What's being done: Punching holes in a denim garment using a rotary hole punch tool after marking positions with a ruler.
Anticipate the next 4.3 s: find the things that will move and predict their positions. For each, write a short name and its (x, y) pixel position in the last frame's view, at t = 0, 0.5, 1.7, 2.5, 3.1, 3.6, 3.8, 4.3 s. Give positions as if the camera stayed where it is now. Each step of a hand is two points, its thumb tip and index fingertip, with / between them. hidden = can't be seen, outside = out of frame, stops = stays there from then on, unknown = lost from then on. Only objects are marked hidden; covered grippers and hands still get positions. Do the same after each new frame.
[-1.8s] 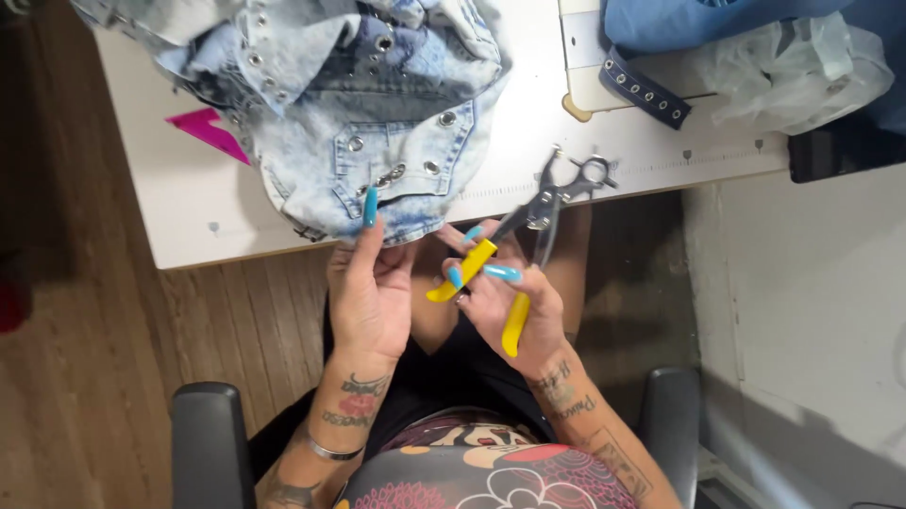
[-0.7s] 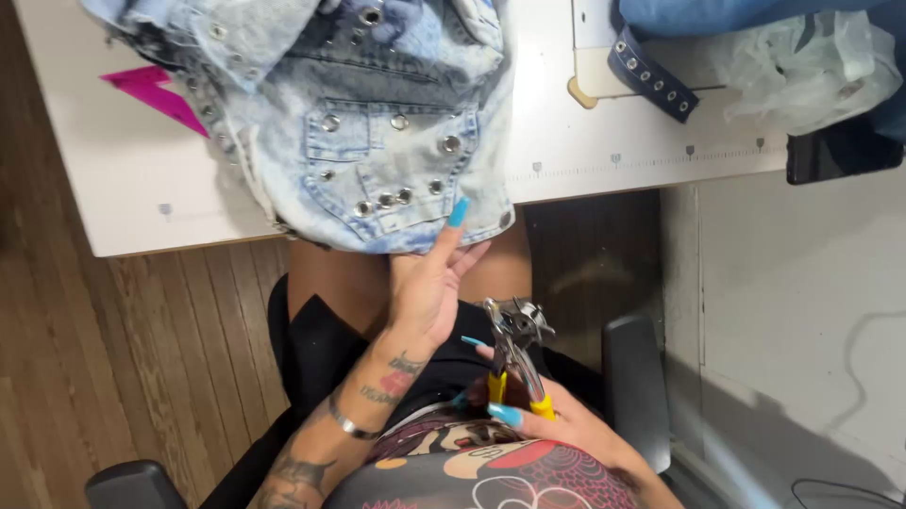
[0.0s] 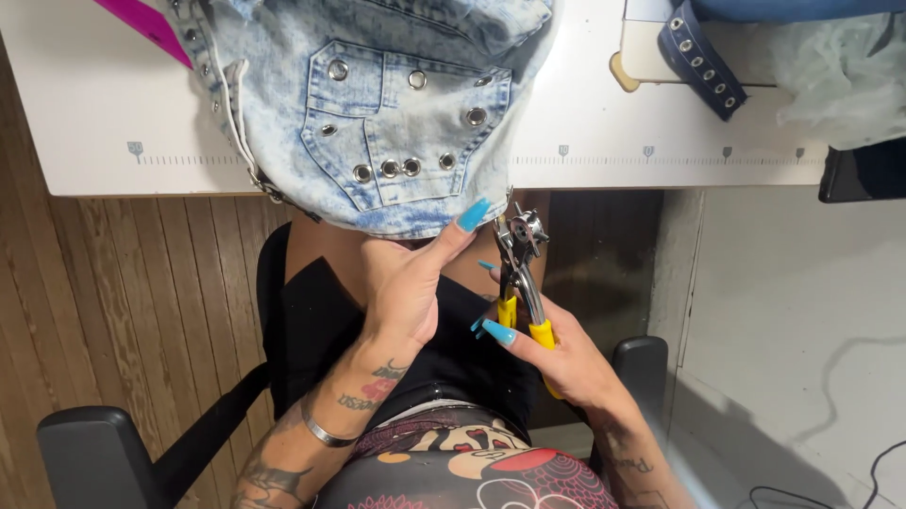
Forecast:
yellow-handled rotary hole punch: (521, 286) (520, 268) (518, 271) (514, 274) (517, 271) (517, 270) (514, 266) (525, 276)
left hand: (480, 210)/(448, 188) (472, 198)/(437, 184) (455, 200)/(429, 156) (469, 202)/(435, 165) (473, 206)/(444, 166) (479, 226)/(450, 206) (522, 280)/(525, 261) (535, 283)/(529, 264)
right hand: (494, 333)/(488, 301) (500, 334)/(488, 286) (488, 316)/(476, 300) (491, 317)/(479, 284) (497, 315)/(487, 316) (491, 310)/(486, 322) (490, 318)/(504, 331) (479, 339)/(481, 326)

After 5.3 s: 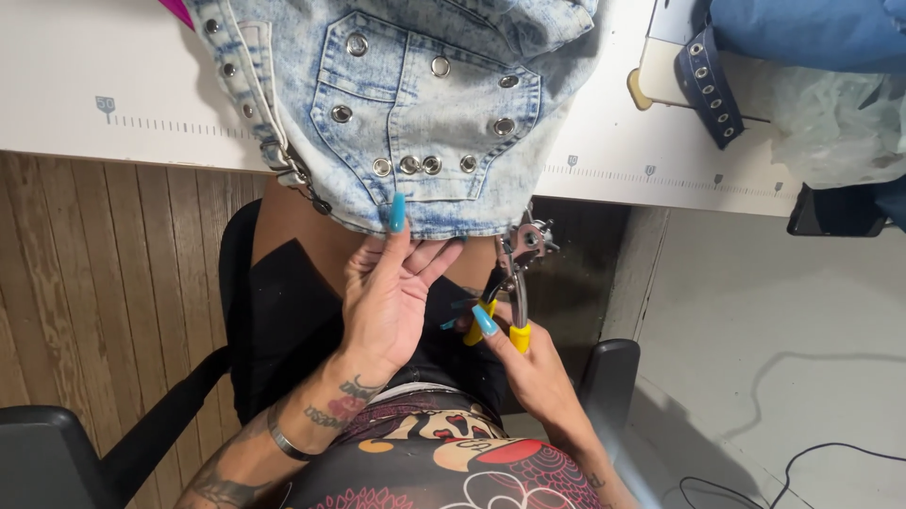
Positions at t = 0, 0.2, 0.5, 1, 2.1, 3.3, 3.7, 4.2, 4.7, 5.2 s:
yellow-handled rotary hole punch: (512, 286) (511, 282) (509, 279) (508, 276) (508, 275) (524, 281) (500, 283) (500, 284) (498, 287) (493, 292)
left hand: (402, 231)/(403, 241) (405, 231)/(405, 241) (404, 231)/(408, 237) (403, 231)/(405, 242) (404, 230)/(407, 234) (401, 232)/(405, 220) (406, 233)/(406, 225) (419, 235)/(405, 255) (436, 226)/(443, 215) (437, 225)/(451, 210)
right hand: (483, 325)/(465, 317) (483, 325)/(466, 312) (483, 318)/(462, 318) (486, 316)/(480, 336) (481, 309)/(487, 336) (492, 322)/(474, 306) (472, 326)/(461, 318) (471, 324)/(455, 321) (468, 325)/(464, 317) (470, 323)/(480, 315)

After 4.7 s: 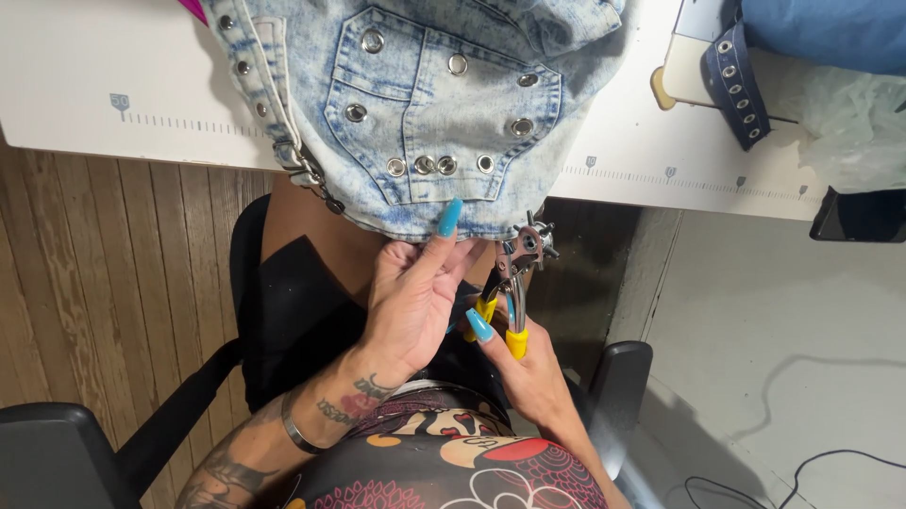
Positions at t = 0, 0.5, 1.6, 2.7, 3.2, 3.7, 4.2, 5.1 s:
yellow-handled rotary hole punch: (511, 290) (506, 294) (505, 283) (494, 292) (489, 284) (489, 282) (488, 282) (483, 291)
left hand: (451, 229)/(459, 218) (451, 228)/(466, 212) (450, 229)/(458, 214) (424, 230)/(432, 227) (422, 230)/(430, 223) (423, 229)/(427, 213) (428, 225)/(428, 236) (374, 223)/(370, 195)
right hand: (480, 328)/(476, 319) (482, 325)/(492, 317) (480, 324)/(496, 337) (457, 332)/(469, 338) (455, 325)/(471, 336) (457, 323)/(480, 337) (456, 324)/(477, 336) (438, 332)/(456, 342)

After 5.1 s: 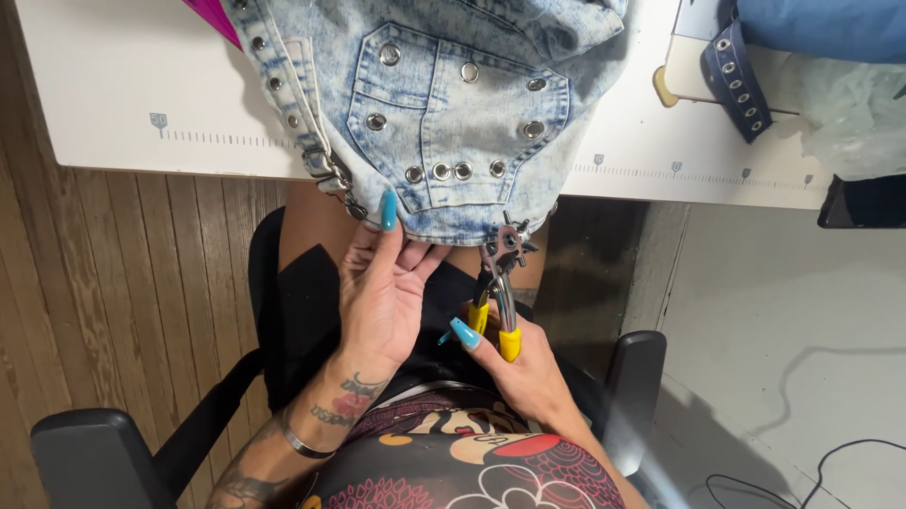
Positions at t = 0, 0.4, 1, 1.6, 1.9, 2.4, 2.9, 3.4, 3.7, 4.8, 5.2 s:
yellow-handled rotary hole punch: (501, 290) (489, 287) (489, 284) (500, 287) (497, 292) (498, 281) (476, 281) (471, 277) (470, 278) (481, 276) (478, 273)
left hand: (397, 227)/(392, 201) (395, 227)/(392, 200) (394, 227)/(391, 199) (398, 242)/(398, 232) (394, 243)/(390, 234) (402, 236)/(394, 230) (403, 233)/(396, 226) (402, 232)/(395, 223) (403, 233)/(393, 222) (387, 225)/(373, 222) (384, 230)/(370, 243)
right hand: (460, 330)/(477, 339) (450, 328)/(470, 339) (460, 323)/(475, 339) (469, 320)/(466, 309) (466, 325)/(457, 311) (463, 315)/(457, 300) (437, 317)/(447, 324) (435, 316)/(448, 326) (441, 317)/(450, 333) (444, 303)/(474, 331) (438, 306)/(459, 326)

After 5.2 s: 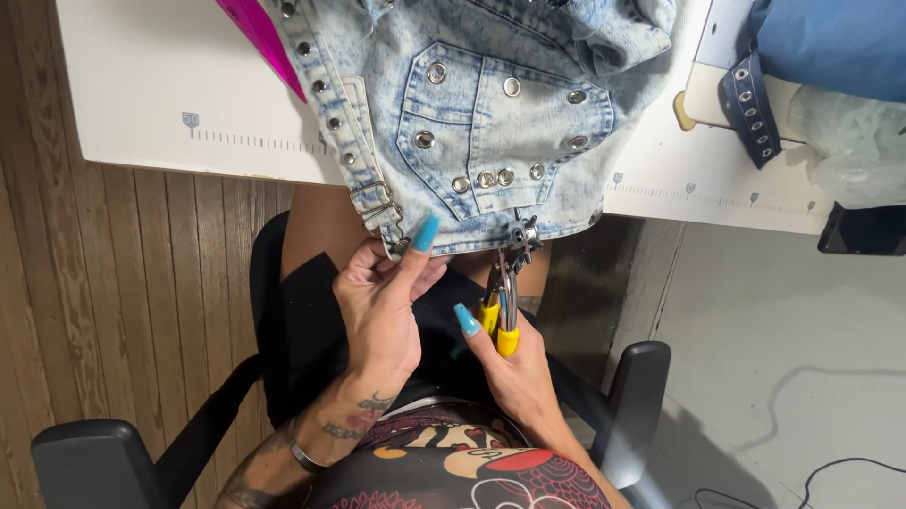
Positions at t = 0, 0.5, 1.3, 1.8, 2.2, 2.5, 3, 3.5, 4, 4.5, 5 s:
yellow-handled rotary hole punch: (507, 288) (502, 299) (489, 296) (490, 292) (503, 295) (516, 298) (497, 301) (474, 294) (473, 294) (473, 294) (480, 290)
left hand: (423, 243)/(407, 255) (420, 248)/(399, 259) (421, 248)/(405, 252) (423, 249)/(407, 251) (409, 241)/(396, 249) (406, 240)/(394, 249) (400, 242)/(394, 251) (402, 240)/(393, 252) (401, 240)/(394, 251) (401, 242)/(391, 252) (403, 248)/(399, 256)
right hand: (468, 320)/(485, 340) (468, 340)/(462, 320) (461, 334)/(463, 349) (457, 329)/(482, 349) (475, 330)/(467, 322) (490, 332)/(469, 316) (475, 341)/(471, 315) (456, 338)/(459, 351) (455, 335)/(463, 356) (455, 336)/(462, 358) (454, 321)/(474, 351)

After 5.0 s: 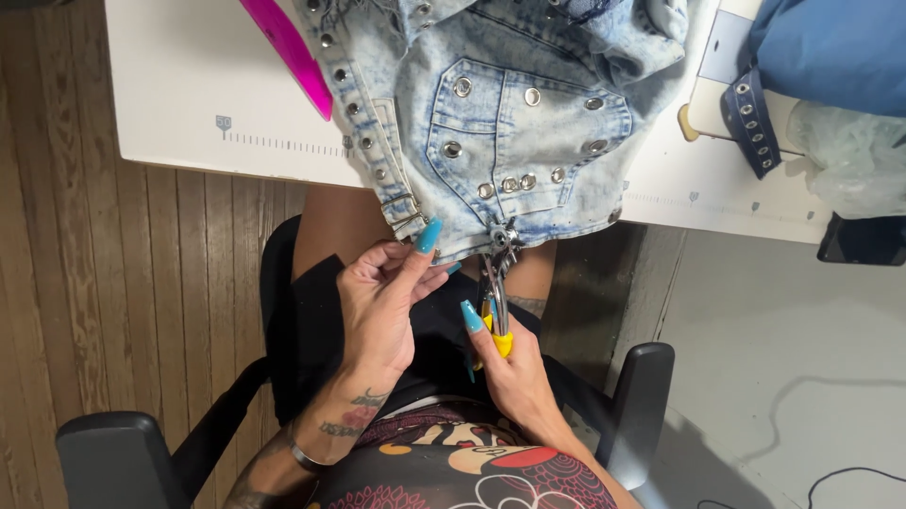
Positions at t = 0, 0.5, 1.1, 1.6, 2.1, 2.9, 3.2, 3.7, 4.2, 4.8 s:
yellow-handled rotary hole punch: (495, 290) (487, 301) (477, 304) (478, 302) (482, 307) (466, 308) stops
left hand: (425, 248)/(421, 256) (422, 249)/(420, 262) (422, 249)/(419, 258) (423, 252)/(419, 259) (420, 253)/(425, 270) (412, 254)/(425, 255) (411, 254)/(425, 257) (410, 258)/(422, 261) (415, 255)/(424, 271) (406, 256)/(408, 282)
right hand: (471, 319)/(489, 349) (469, 341)/(468, 353) (458, 338)/(461, 361) (459, 336)/(469, 363) (459, 343)/(456, 358) (445, 344)/(448, 365) (446, 345)/(451, 369) (441, 346)/(447, 371) (445, 337)/(457, 362) (444, 357)/(433, 354)

